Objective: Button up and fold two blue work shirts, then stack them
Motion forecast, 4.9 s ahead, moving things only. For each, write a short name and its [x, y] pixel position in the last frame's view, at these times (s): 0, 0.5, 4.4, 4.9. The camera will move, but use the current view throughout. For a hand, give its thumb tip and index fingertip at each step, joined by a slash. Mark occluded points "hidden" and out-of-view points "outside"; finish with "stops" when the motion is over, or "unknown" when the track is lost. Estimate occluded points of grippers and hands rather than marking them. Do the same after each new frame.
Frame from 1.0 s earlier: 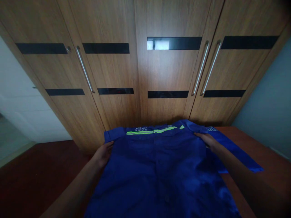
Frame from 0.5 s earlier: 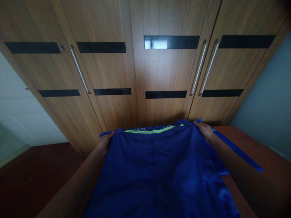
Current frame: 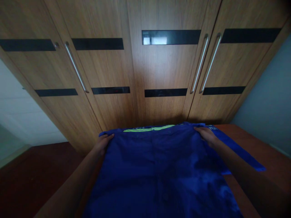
left hand: [117, 135]/[115, 137] [119, 143]/[117, 145] unknown
right hand: [194, 127]/[194, 131] [196, 138]/[198, 144] unknown

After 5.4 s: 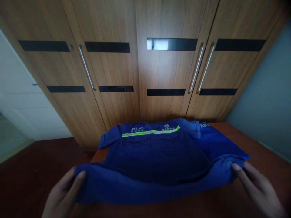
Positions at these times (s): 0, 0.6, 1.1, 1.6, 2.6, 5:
blue work shirt with reflective stripe: hidden [154, 154] [152, 156] [151, 157] [154, 157] [164, 154]

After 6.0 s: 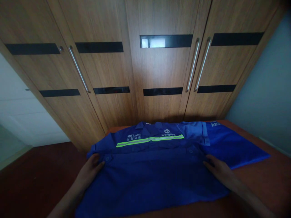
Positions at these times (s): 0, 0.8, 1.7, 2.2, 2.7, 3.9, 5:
left hand: [104, 159]/[102, 155] [118, 181]/[121, 163] [156, 187]/[160, 168] [154, 189]/[158, 169] [152, 193]/[156, 172] [148, 197]/[154, 176] [149, 197]/[154, 175]
right hand: [204, 161]/[204, 159] [195, 151]/[194, 150] [161, 183]/[154, 167] [190, 153]/[187, 149] [198, 128]/[195, 133] [171, 153]/[172, 143] [170, 156]/[166, 151]

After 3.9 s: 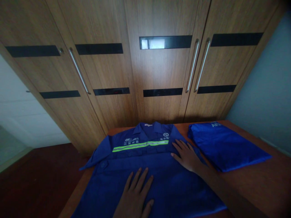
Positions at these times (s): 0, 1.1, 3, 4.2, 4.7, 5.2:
left hand: [149, 200]/[155, 178] [149, 200]/[154, 177] [95, 142]/[95, 141] [129, 154]/[127, 146] [129, 157]/[127, 149] [144, 135]/[140, 130]
right hand: [172, 154]/[173, 144] [171, 157]/[167, 152] [173, 141]/[173, 136] [173, 142]/[173, 136] [175, 145]/[174, 139] [171, 137]/[172, 131]

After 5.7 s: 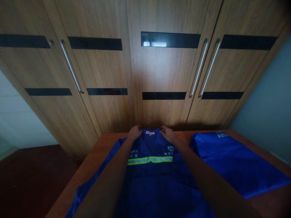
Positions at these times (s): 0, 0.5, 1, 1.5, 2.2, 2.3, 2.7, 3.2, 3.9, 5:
blue work shirt with reflective stripe: [149, 179] [149, 180] [150, 181] [150, 182] [153, 211] outside outside outside outside [149, 213]
left hand: [143, 130]/[141, 128] [141, 129]/[138, 130] [123, 139]/[123, 138] [123, 143]/[121, 140] [94, 172]/[94, 171] [85, 198]/[87, 197] outside outside outside/[162, 199] [118, 189]/[119, 169]
right hand: [161, 131]/[161, 128] [162, 130]/[164, 131] [180, 139]/[176, 134] [173, 141]/[172, 140] [199, 163]/[195, 160] [210, 190]/[199, 182] outside/[192, 212] outside outside/[154, 198] [183, 180]/[181, 163]

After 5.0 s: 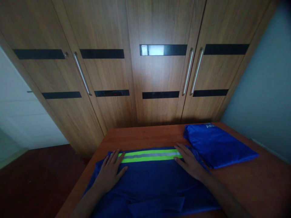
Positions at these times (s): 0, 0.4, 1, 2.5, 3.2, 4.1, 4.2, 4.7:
blue work shirt with reflective stripe: [150, 182] [149, 180] [148, 182] [161, 173] [151, 178] [141, 180] [142, 180] [145, 181]
left hand: [125, 167]/[125, 154] [140, 183]/[143, 166] [159, 204]/[160, 178] [179, 204]/[181, 191] [126, 154]/[142, 154] [129, 175]/[130, 163] [129, 173]/[130, 162] [140, 171]/[141, 155]
right hand: [176, 158]/[174, 147] [200, 159]/[200, 153] [189, 164]/[183, 162] [200, 149]/[196, 143] [144, 168]/[147, 146] [154, 191]/[149, 174] [154, 190]/[150, 174] [153, 171]/[151, 155]

